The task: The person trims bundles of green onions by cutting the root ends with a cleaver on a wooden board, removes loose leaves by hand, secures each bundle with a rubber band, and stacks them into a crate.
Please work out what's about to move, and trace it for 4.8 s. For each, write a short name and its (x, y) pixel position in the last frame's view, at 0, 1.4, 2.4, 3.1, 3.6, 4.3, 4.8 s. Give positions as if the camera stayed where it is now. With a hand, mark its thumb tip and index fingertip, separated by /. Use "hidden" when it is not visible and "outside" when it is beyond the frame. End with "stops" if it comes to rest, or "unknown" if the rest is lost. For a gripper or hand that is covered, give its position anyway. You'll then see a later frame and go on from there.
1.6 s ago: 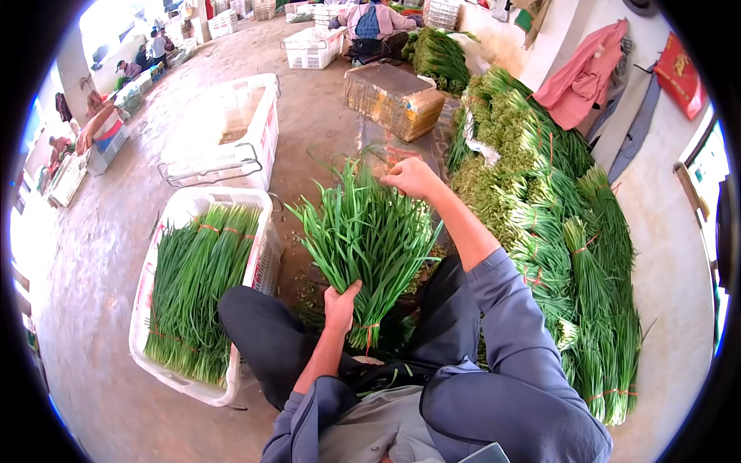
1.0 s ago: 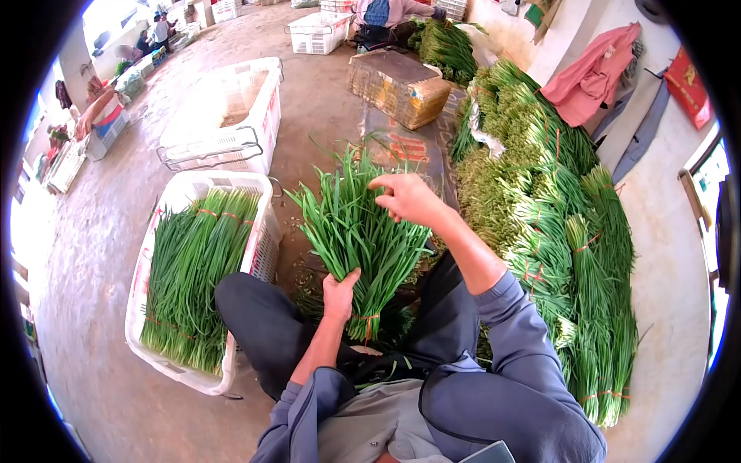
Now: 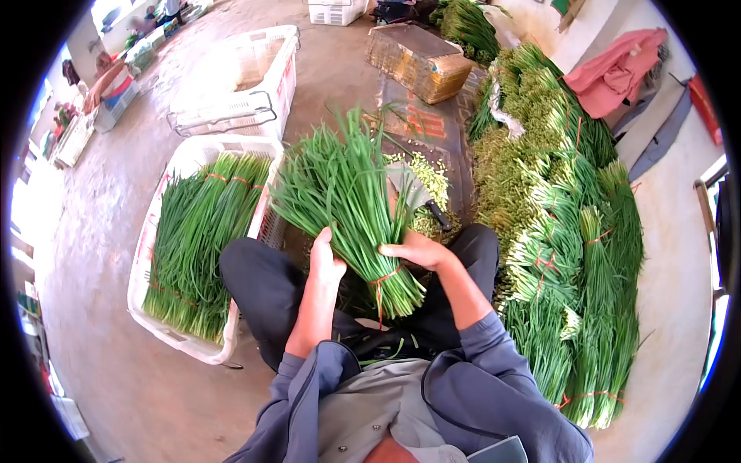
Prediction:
left hand: (332, 224)/(344, 216) (347, 233)/(343, 224) (354, 235)/(350, 228) (357, 238)/(352, 229) (358, 236)/(354, 229) (359, 238)/(355, 230) (353, 235)/(349, 226)
right hand: (380, 250)/(377, 228) (391, 228)/(403, 218) (376, 183)/(381, 173) (381, 190)/(378, 187) (380, 181)/(386, 180) (385, 180)/(389, 183) (389, 248)/(384, 240)

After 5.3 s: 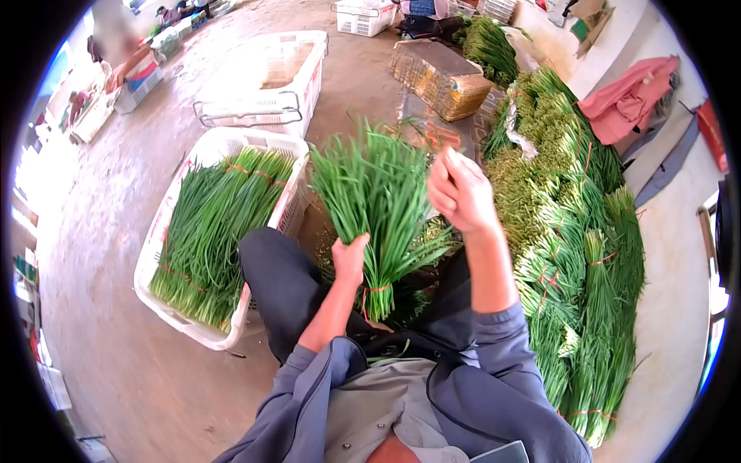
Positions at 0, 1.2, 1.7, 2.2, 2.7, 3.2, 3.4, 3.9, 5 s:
tied green onion bundle: (373, 218) (389, 185) (377, 190) (326, 152) (170, 189) (217, 194) (218, 199) (213, 189) hidden
left hand: (366, 238)/(361, 231) (371, 202)/(371, 195) (360, 188)/(365, 185) (299, 193)/(278, 132) (175, 194)/(159, 167) (224, 179)/(210, 164) (224, 182)/(213, 167) (225, 181)/(213, 171) (226, 155)/(216, 141)
right hand: (429, 162)/(430, 188) (394, 210)/(407, 195) (400, 218)/(406, 202) (355, 136)/(321, 170) (297, 183)/(281, 222) (389, 221)/(365, 249) (372, 223)/(355, 251) (231, 162)/(234, 158) (521, 331)/(523, 330)

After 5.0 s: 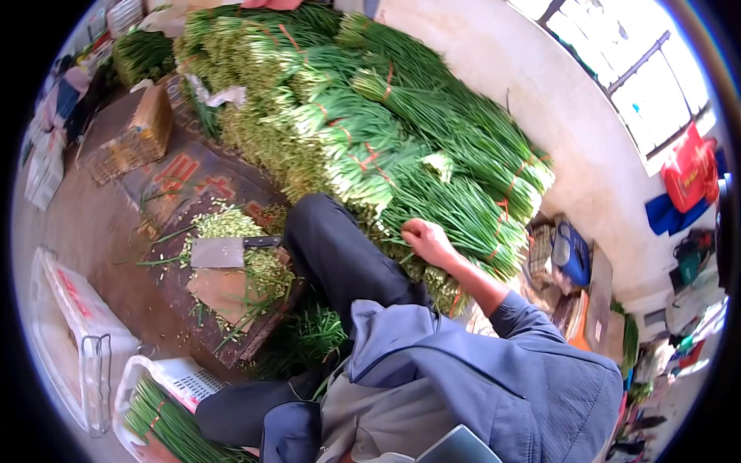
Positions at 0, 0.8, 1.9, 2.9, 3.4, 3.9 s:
tied green onion bundle: (469, 222) (474, 227) (175, 344) (200, 336) stops
cleaver with black handle: (227, 250) (227, 250) (225, 252) (229, 250) (223, 269) (228, 273)
left hand: (138, 433)/(125, 438) (541, 338)/(536, 322) (186, 325)/(135, 303) (234, 293)/(198, 279) (228, 291)/(203, 284) (226, 292)/(207, 286)
right hand: (403, 234)/(404, 230) (490, 263)/(496, 242) (255, 255)/(250, 233) (250, 259)/(253, 248) (260, 271)/(261, 267) (258, 277)/(257, 274)

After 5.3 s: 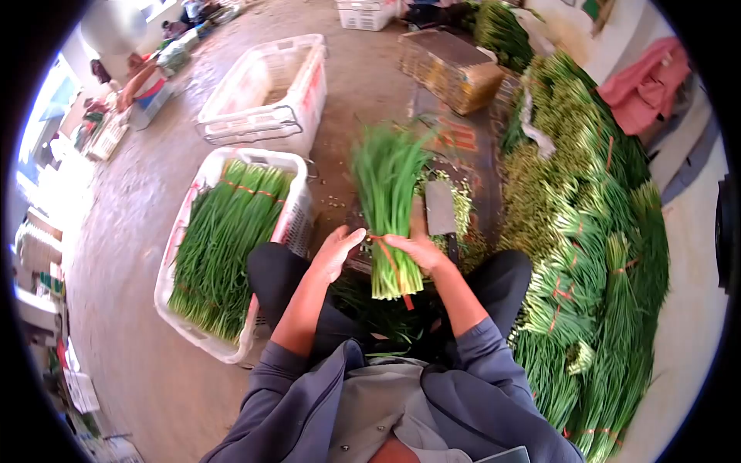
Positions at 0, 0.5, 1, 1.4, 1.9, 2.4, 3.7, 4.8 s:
tied green onion bundle: (390, 214) (363, 225) (360, 217) (370, 216) (371, 213) (368, 210) (380, 203) (396, 209)
left hand: (361, 228)/(361, 227) (347, 214)/(375, 215) (346, 213)/(371, 209) (342, 228)/(365, 215) (379, 241)/(378, 228) (372, 232)/(373, 225) (375, 242)/(381, 240) (386, 244)/(385, 236)
right hand: (385, 240)/(384, 232) (383, 261)/(394, 243) (375, 246)/(402, 223) (376, 234)/(393, 222) (380, 205)/(387, 206) (436, 225)/(449, 211) (353, 260)/(356, 264) (322, 195)/(327, 199)

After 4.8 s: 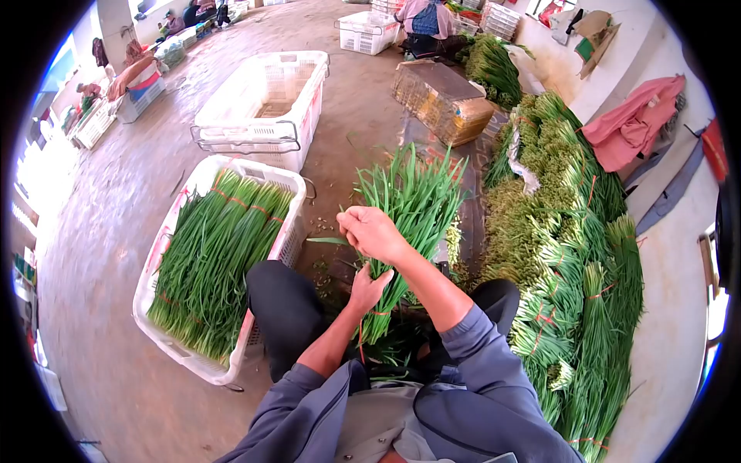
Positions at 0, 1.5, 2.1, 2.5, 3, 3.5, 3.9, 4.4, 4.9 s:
tied green onion bundle: (399, 237) (370, 245) (367, 243) (365, 241) (370, 239) (371, 250) (374, 247) (367, 239) (370, 239)
left hand: (389, 271)/(387, 263) (345, 242)/(370, 237) (370, 257)/(366, 245) (370, 258)/(364, 246) (371, 262)/(363, 249) (339, 244)/(366, 239) (358, 253)/(358, 245) (358, 255)/(359, 248) (363, 260)/(364, 254)
right hand: (341, 220)/(343, 224) (381, 274)/(383, 258) (382, 251)/(394, 254) (389, 223)/(387, 236) (436, 194)/(430, 200) (383, 250)/(391, 236) (388, 253)/(396, 239) (387, 242)/(404, 224) (420, 197)/(417, 201)

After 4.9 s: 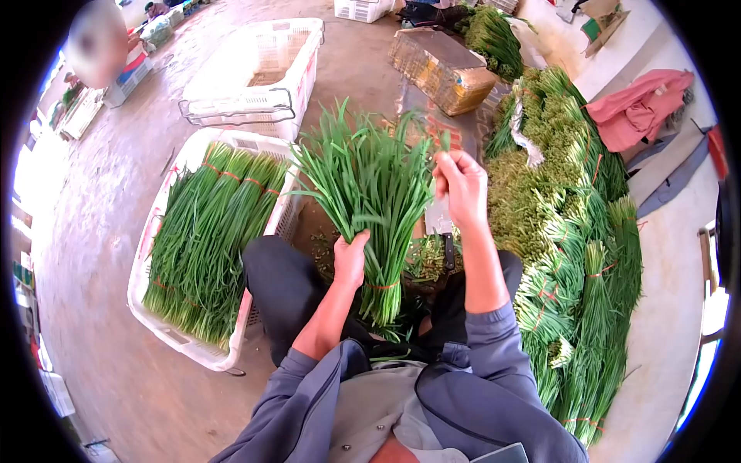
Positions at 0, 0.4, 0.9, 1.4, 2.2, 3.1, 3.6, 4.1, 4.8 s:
tied green onion bundle: (373, 211) (391, 224) (322, 221) (141, 218) (182, 199) (185, 195) (183, 192) hidden hidden
left hand: (366, 232)/(367, 226) (365, 224)/(376, 221) (304, 277)/(288, 224) (151, 204)/(135, 173) (190, 187)/(178, 169) (205, 150)/(189, 166) (203, 158)/(182, 161) (214, 180)/(205, 166) (269, 185)/(252, 166)
right hand: (430, 167)/(427, 170) (388, 267)/(394, 238) (355, 189)/(323, 214) (346, 223)/(317, 263) (369, 223)/(340, 256) (355, 235)/(333, 262) (367, 233)/(345, 256) (402, 253)/(368, 261) (501, 429)/(520, 423)

